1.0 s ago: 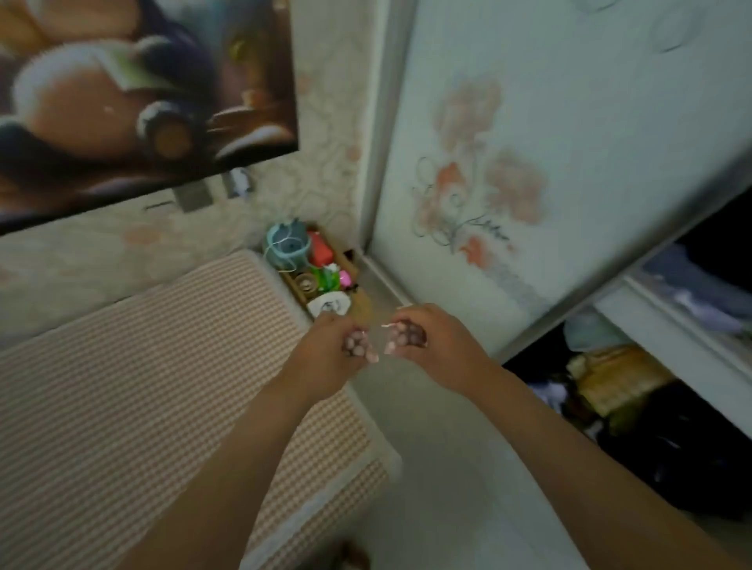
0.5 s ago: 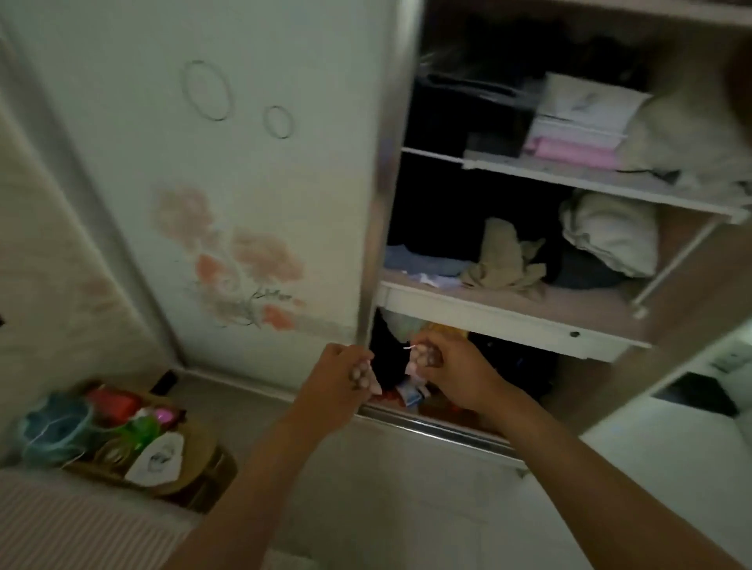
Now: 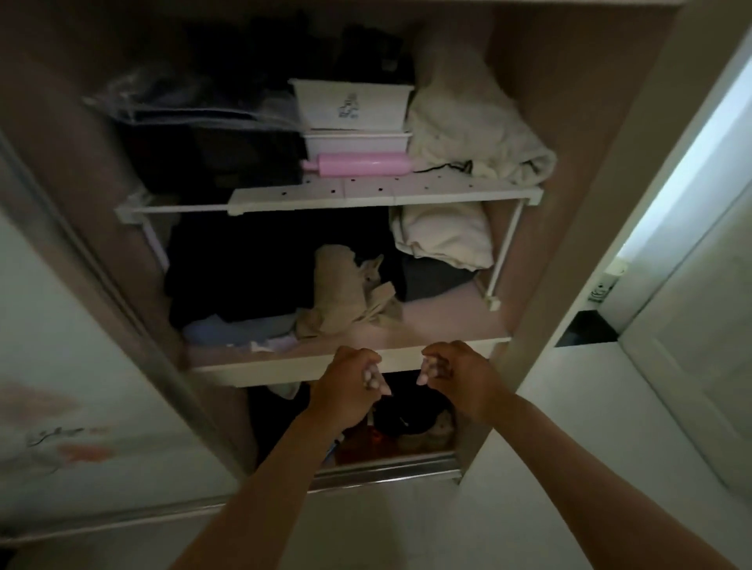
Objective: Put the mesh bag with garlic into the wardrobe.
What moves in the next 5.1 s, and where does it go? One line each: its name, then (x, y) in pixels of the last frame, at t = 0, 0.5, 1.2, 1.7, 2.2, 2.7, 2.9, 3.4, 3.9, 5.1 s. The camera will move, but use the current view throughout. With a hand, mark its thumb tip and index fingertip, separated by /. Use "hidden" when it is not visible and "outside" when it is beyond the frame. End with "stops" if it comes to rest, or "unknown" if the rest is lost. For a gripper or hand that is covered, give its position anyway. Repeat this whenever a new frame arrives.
small mesh bag with pink ribbon: (375, 378) (429, 304) (432, 309) (424, 306) (424, 306) (424, 306) (424, 306) (426, 309) (429, 306) outside
small mesh bag with pink ribbon: (432, 368) (470, 319) (457, 317) (467, 316) (489, 325) (496, 321) (495, 315) stops
left hand: (378, 393)/(382, 366) (434, 316)/(433, 303) (437, 310)/(437, 300) (474, 306)/(469, 304) (488, 317)/(487, 309) (491, 309)/(497, 307) (486, 306)/(496, 300) (418, 296)/(421, 298) (433, 302)/(427, 310) outside
right hand: (429, 384)/(424, 362) (468, 316)/(466, 308) (458, 309)/(455, 300) (477, 319)/(478, 297) (492, 327)/(490, 316) (490, 325)/(488, 318) (492, 321)/(495, 312) (442, 312)/(440, 305) (431, 309)/(433, 301) outside

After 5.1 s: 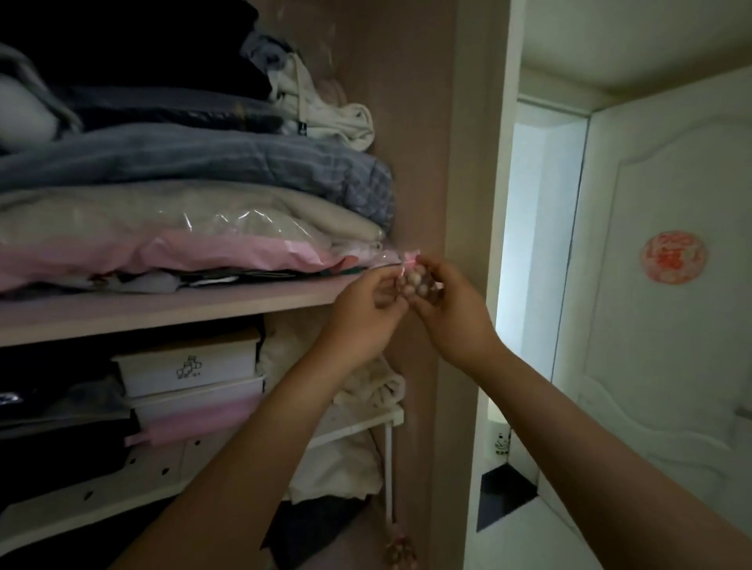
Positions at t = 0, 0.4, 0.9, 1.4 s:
small mesh bag with pink ribbon: (415, 279) (408, 251) (409, 269) (406, 276)
left hand: (405, 299)/(407, 271) (400, 286)/(405, 243) (408, 287)/(410, 243) (406, 278)/(409, 248)
right hand: (407, 298)/(414, 262) (403, 266)/(405, 249) (414, 290)/(406, 269) (397, 282)/(392, 256)

